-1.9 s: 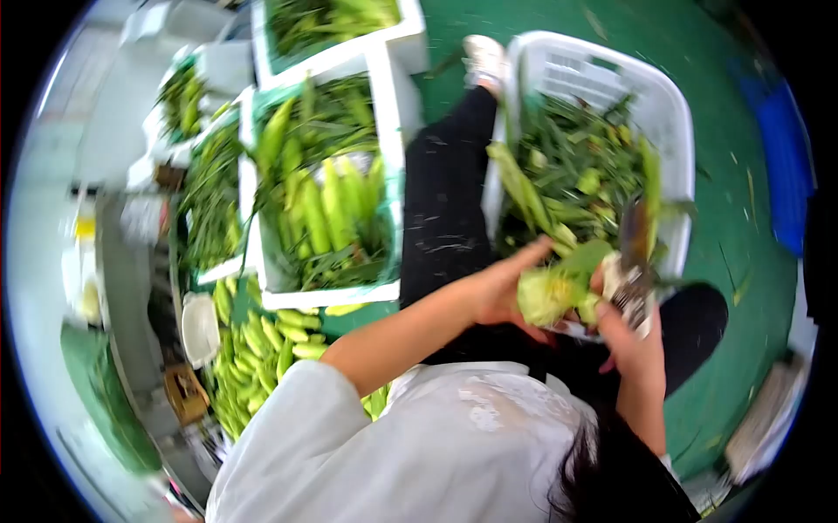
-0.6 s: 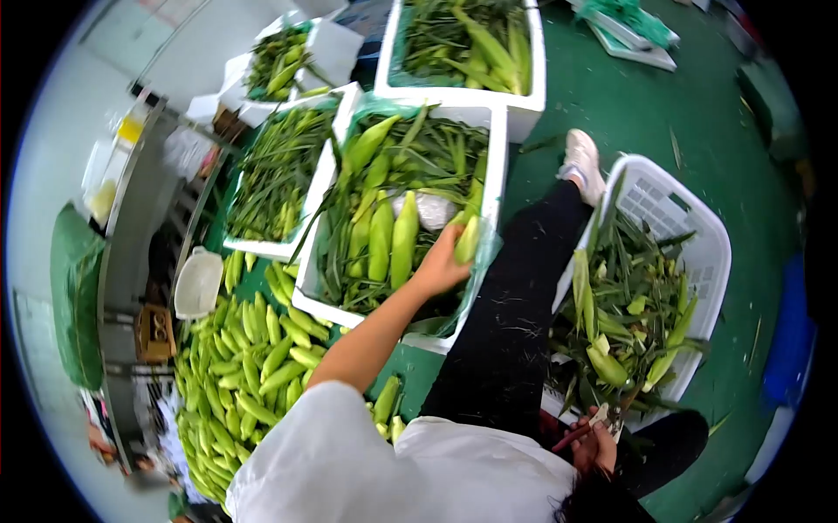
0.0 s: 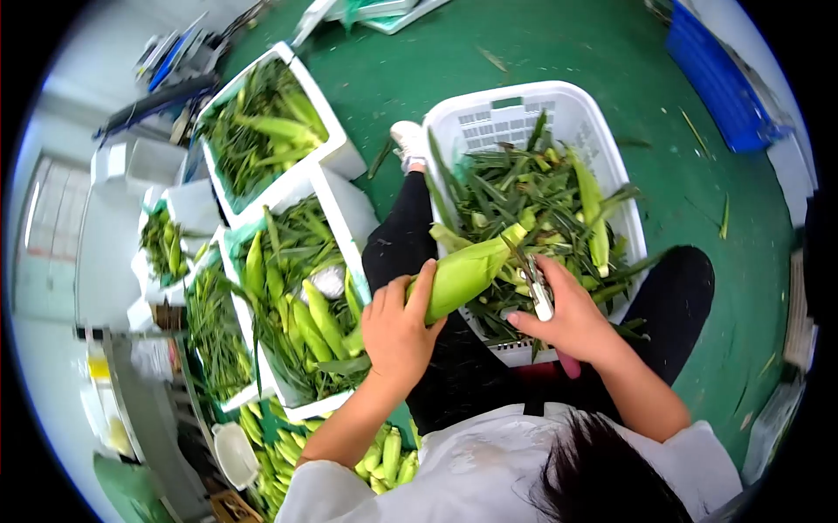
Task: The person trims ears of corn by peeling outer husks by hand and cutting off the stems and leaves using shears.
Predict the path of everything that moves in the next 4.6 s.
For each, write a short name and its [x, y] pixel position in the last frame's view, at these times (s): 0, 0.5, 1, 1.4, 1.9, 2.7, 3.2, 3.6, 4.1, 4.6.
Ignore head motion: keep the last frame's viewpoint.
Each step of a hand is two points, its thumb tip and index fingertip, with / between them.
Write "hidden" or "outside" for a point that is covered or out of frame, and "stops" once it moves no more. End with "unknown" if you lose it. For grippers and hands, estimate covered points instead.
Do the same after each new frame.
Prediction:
pruning shears with pink handles: [538, 290] [582, 289] [592, 314] [586, 307] [581, 294] [520, 364] [531, 348] [521, 300] [569, 274] [627, 183]
ear of corn: [458, 277] [510, 279] [502, 285] [471, 273] [497, 302] [283, 482] hidden hidden hidden hidden
ear of corn: [325, 318] [325, 318] [325, 318] [325, 318] [325, 318] [325, 318] [320, 309] [366, 279] [487, 270] [482, 235]
left hand: [435, 316]/[431, 265] [481, 284]/[531, 259] [467, 253]/[494, 244] [488, 275]/[467, 255] [506, 334]/[495, 284] [263, 482]/[273, 474] [341, 326]/[323, 332] [366, 329]/[338, 289] [468, 313]/[454, 262] [456, 247]/[502, 255]
right hand: [516, 318]/[536, 257] [571, 326]/[569, 286] [572, 334]/[578, 302] [564, 337]/[586, 276] [569, 329]/[559, 318] [529, 412]/[508, 361] [529, 386]/[515, 355] [508, 335]/[516, 281] [553, 295]/[557, 286] [609, 210]/[610, 183]

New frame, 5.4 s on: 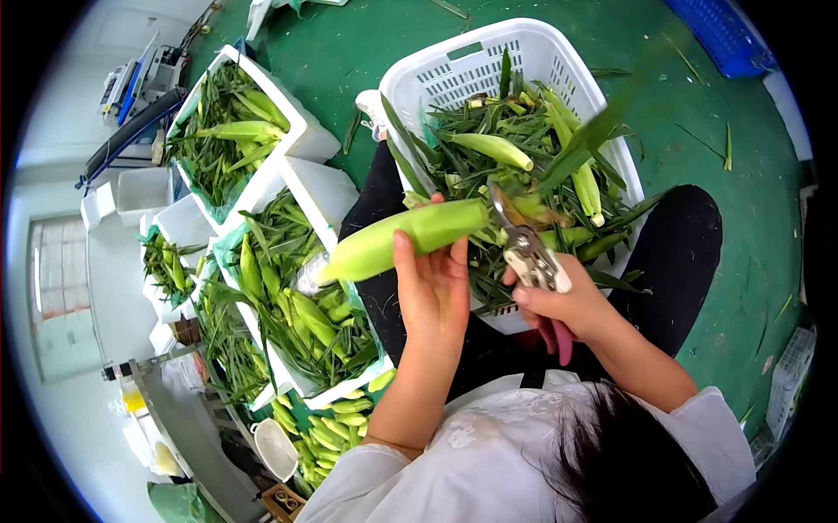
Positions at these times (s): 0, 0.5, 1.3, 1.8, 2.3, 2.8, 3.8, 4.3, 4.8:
pruning shears with pink handles: [530, 256] [500, 271] [517, 326] [499, 243] [566, 214] [600, 153] [537, 246] [557, 276] [567, 303]
ear of corn: [406, 238] [341, 301] hidden hidden hidden hidden hidden hidden hidden
ear of corn: [314, 322] [314, 322] [305, 312] [419, 241] [469, 236] [445, 263] [469, 296] [460, 271] [472, 323]
left hand: [396, 233]/[420, 208] [321, 305]/[348, 276] [331, 316]/[323, 331] [401, 306]/[373, 253] [459, 304]/[432, 254] [393, 287]/[395, 235] [456, 280]/[489, 276] [450, 322]/[432, 274] [437, 324]/[507, 334]
right hand: [513, 298]/[509, 279] [479, 293]/[475, 287] [516, 349]/[504, 320] [477, 286]/[487, 207] [547, 247]/[548, 232] [569, 182]/[584, 145] [524, 274]/[532, 234] [544, 315]/[535, 267] [562, 361]/[539, 322]

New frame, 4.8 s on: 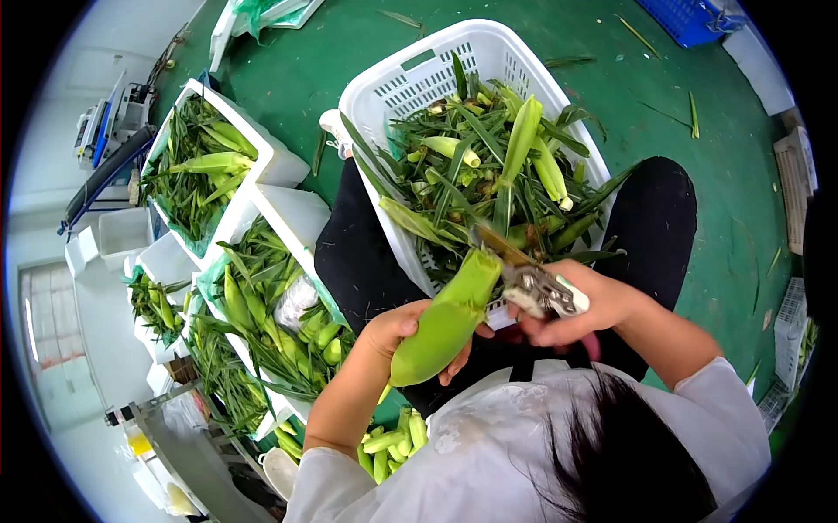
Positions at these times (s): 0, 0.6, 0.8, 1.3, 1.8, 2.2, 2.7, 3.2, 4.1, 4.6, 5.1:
pruning shears with pink handles: [537, 288] [528, 244] [513, 244] [514, 259] [458, 330] [430, 367] [497, 314] [484, 312] [541, 210] [539, 75] [511, 240]
ear of corn: [445, 320] [457, 281] [458, 277] [451, 277] [440, 299] [321, 490] hidden hidden hidden hidden hidden
ear of corn: hidden hidden hidden hidden hidden [323, 315] [323, 315] [320, 310] [450, 291] [352, 249] [374, 242]
left hand: [409, 325]/[484, 328] [449, 302]/[443, 249] [442, 293]/[436, 246] [446, 295]/[444, 303] [409, 289]/[469, 292] [338, 487]/[346, 491] [310, 311]/[310, 307] [334, 311]/[318, 312] [469, 312]/[449, 255] [310, 239]/[363, 196] [366, 273]/[342, 210]
right hand: [540, 345]/[513, 311] [499, 289]/[486, 266] [503, 281]/[484, 259] [482, 291]/[469, 263] [450, 354]/[424, 320] [432, 394]/[411, 361] [501, 335]/[487, 309] [487, 333]/[469, 308] [525, 242]/[528, 230] [536, 92]/[547, 65] [494, 275]/[480, 241]

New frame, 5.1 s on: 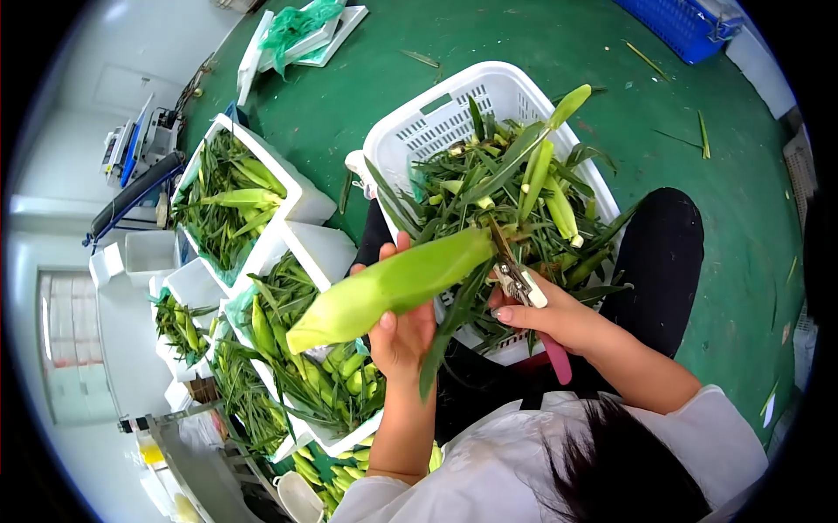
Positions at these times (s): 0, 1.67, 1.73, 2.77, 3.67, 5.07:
pruning shears with pink handles: [517, 282] hidden [794, 284] [467, 300] [539, 292] [549, 310]
ear of corn: hidden hidden hidden [340, 304] [451, 269] [467, 351]
left hand: [386, 314]/[366, 259] [318, 311]/[322, 299] [311, 337]/[311, 327] [364, 350]/[321, 316] [429, 305]/[382, 259] [455, 362]/[499, 345]

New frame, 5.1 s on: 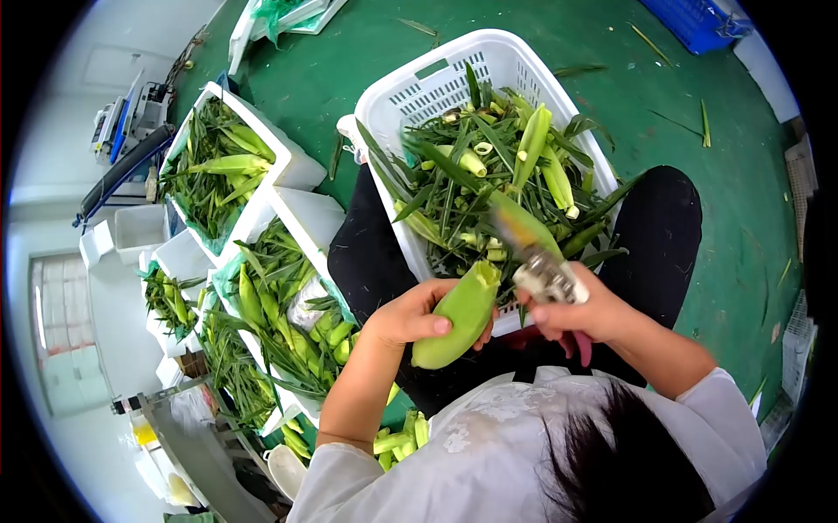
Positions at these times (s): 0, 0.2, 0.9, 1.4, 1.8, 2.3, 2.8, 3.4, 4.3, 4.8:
pruning shears with pink handles: [546, 276] [562, 252] [536, 257] [576, 244] [403, 407] [487, 330] [520, 313] [463, 281] [547, 240] [522, 315]
ear of corn: [458, 316] [469, 285] [478, 288] [506, 294] [379, 312] hidden hidden hidden hidden hidden
ear of corn: hidden hidden hidden hidden hidden [279, 379] [292, 355] [361, 310] [470, 271] [424, 284]
left hand: [446, 328]/[492, 313] [480, 306]/[462, 247] [484, 313]/[448, 279] [443, 301]/[480, 298] [381, 342]/[429, 329] [320, 511]/[323, 513] [327, 348]/[326, 362] [415, 344]/[378, 304] [414, 301]/[436, 240] [400, 237]/[443, 234]
right hand: [532, 318]/[524, 300] [534, 291]/[525, 271] [509, 293]/[503, 266] [556, 266]/[539, 248] [414, 408]/[388, 386] [488, 350]/[473, 327] [516, 356]/[503, 317] [459, 314]/[448, 251] [539, 262]/[535, 204] [503, 360]/[492, 314]

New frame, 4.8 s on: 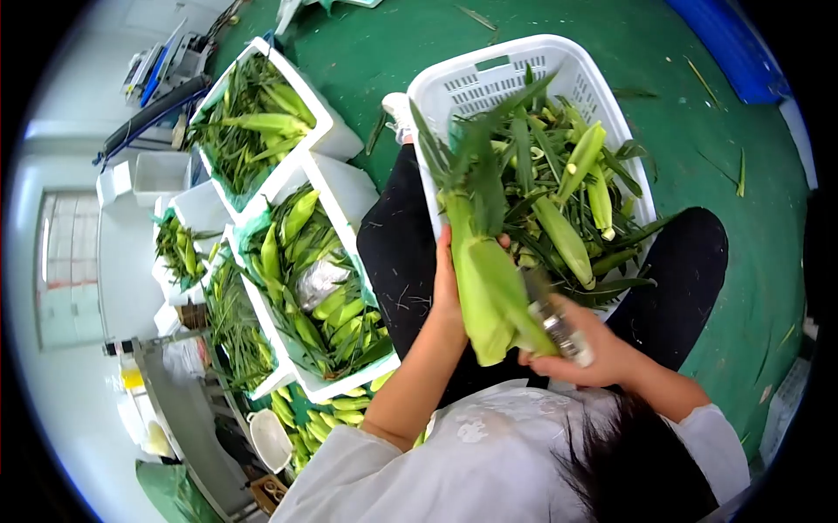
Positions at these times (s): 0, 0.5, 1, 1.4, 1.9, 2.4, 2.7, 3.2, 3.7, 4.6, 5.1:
pruning shears with pink handles: [559, 329] [546, 275] [561, 285] [580, 253] [604, 139] [519, 320] [528, 333] [493, 248] [628, 240] [597, 269] [584, 275]
ear of corn: [484, 285] [434, 273] [481, 301] [460, 304] [288, 433] hidden hidden hidden hidden hidden hidden
ear of corn: hidden hidden hidden hidden hidden hidden [301, 324] [428, 251] [487, 249] [482, 247] [504, 266]
left hand: [446, 227]/[491, 233] [460, 256]/[435, 223] [492, 315]/[497, 266] [476, 331]/[503, 261] [279, 432]/[290, 419] [298, 363]/[297, 354] [314, 326]/[323, 333] [426, 312]/[387, 278] [432, 282]/[444, 234] [493, 270]/[471, 224] [507, 308]/[495, 249]
right hand: [534, 371]/[529, 323] [529, 322]/[539, 254] [550, 323]/[546, 309] [544, 300]/[549, 247] [577, 150]/[586, 134] [520, 333]/[507, 323] [525, 356]/[513, 326] [479, 294]/[491, 217] [609, 271]/[619, 237] [580, 308]/[591, 246] [571, 313]/[573, 257]

